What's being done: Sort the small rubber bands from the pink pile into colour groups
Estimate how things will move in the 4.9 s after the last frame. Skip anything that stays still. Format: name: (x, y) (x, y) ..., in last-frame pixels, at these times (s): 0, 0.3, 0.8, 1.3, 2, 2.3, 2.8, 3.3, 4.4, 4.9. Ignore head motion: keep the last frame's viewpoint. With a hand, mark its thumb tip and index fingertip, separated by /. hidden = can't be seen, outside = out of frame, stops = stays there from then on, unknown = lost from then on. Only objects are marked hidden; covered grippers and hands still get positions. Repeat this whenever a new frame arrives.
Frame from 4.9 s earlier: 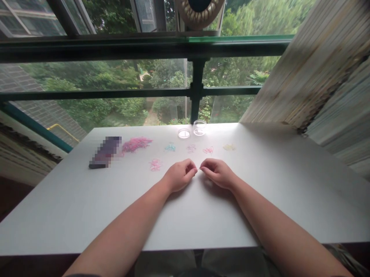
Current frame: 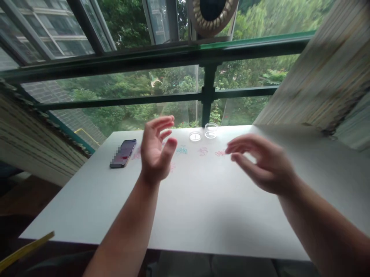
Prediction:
small yellow rubber band: hidden hidden hidden hidden (156, 141) (154, 140) (210, 166) stops
left hand: (172, 143)/(166, 121) (151, 153)/(150, 149) (161, 149)/(163, 146) (160, 148)/(161, 150) (156, 141)/(156, 142) (154, 139)/(154, 139) (210, 165)/(207, 166) (209, 168)/(205, 169) stops
right hand: (223, 161)/(220, 156) (205, 169)/(205, 172) (207, 170)/(207, 173) (207, 171)/(208, 173) (208, 171)/(208, 173) (207, 172)/(207, 175) (210, 167)/(209, 165) (210, 169)/(210, 169) (212, 167)/(212, 168) (212, 167)/(212, 168)

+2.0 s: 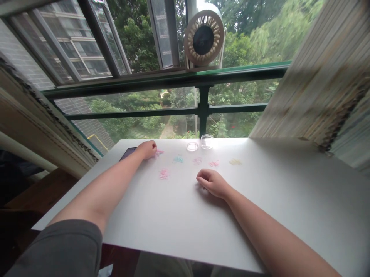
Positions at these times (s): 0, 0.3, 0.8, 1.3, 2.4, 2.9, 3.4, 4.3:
small yellow rubber band: (156, 149) (154, 149) (201, 175) stops
left hand: (156, 149)/(156, 150) (154, 147)/(155, 148) (201, 174)/(199, 175) (200, 177)/(197, 177) (201, 178)/(200, 178) (200, 177)/(199, 175) (200, 177)/(199, 177) (200, 178)/(199, 179)
right hand: (199, 179)/(199, 182) (199, 180)/(199, 183) (201, 176)/(201, 174) (201, 178)/(201, 178) stops

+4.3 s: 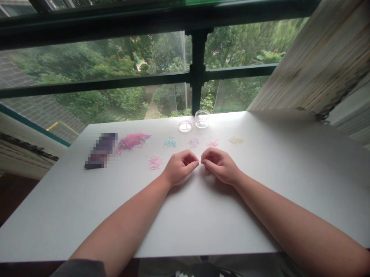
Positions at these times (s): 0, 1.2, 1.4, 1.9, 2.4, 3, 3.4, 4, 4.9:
small yellow rubber band: (200, 162) (200, 161) (200, 161) (200, 161) (199, 161) (206, 154) (242, 138) (240, 138) hidden
right hand: (203, 162)/(204, 163) (201, 162)/(203, 163) (202, 161)/(204, 163) (201, 163)/(203, 164) (200, 164)/(202, 166) (211, 156)/(210, 157) (246, 136)/(243, 137) (244, 139)/(240, 138) (234, 140)/(236, 144)

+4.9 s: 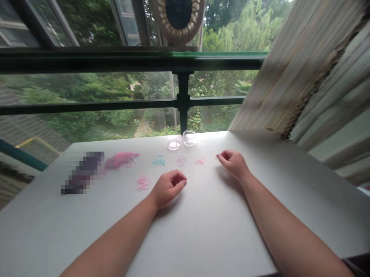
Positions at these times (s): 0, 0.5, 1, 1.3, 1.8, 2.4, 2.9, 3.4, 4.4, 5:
small yellow rubber band: hidden hidden hidden hidden (135, 158) (155, 165) (181, 187) stops
left hand: (185, 182)/(185, 183) (156, 173)/(158, 173) (134, 163)/(138, 158) (134, 162)/(136, 160) (134, 159)/(135, 159) (153, 167)/(155, 168) (177, 190)/(181, 189) (178, 191)/(180, 189) (178, 193)/(180, 189) (180, 192)/(182, 192)
right hand: (218, 157)/(221, 161) (200, 175)/(208, 181) (199, 175)/(206, 181) (199, 175)/(207, 181) (199, 176)/(206, 181) (198, 177)/(202, 181) (182, 189)/(182, 189) (182, 189)/(184, 192) (185, 188)/(187, 192) (185, 190)/(185, 191)

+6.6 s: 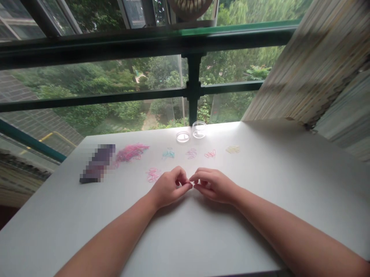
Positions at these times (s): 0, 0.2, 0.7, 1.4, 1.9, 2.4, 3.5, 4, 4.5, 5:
small yellow rubber band: (192, 185) (192, 185) (193, 181) (193, 181) (237, 148) (235, 149) (246, 148) (241, 147) (245, 147) (233, 152)
right hand: (197, 187)/(191, 185) (197, 187)/(194, 188) (198, 182)/(196, 184) (198, 182)/(196, 183) (238, 146)/(236, 147) (239, 149)/(235, 149) (251, 147)/(244, 137) (247, 145)/(243, 138) (250, 142)/(249, 135) (235, 150)/(231, 140)

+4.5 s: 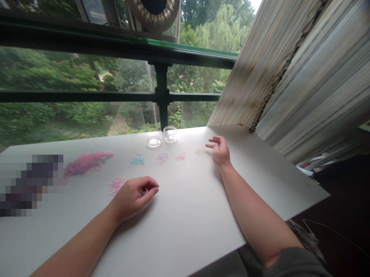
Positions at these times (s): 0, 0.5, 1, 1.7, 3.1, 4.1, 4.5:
small yellow rubber band: (210, 149) (201, 154) (204, 153) hidden hidden hidden hidden
small pale rubber band: hidden hidden hidden hidden hidden (93, 162) (152, 177)
left hand: (156, 190)/(157, 191) (156, 191)/(156, 191) (157, 190)/(156, 191) (156, 191)/(156, 191) (89, 178)/(86, 177) (92, 163)/(92, 163) (148, 178)/(147, 179)
right hand: (214, 145)/(212, 139) (202, 152)/(198, 144) (205, 150)/(202, 142) (212, 151)/(209, 152) (178, 178)/(183, 181) (178, 177)/(182, 180) (176, 183)/(176, 183)

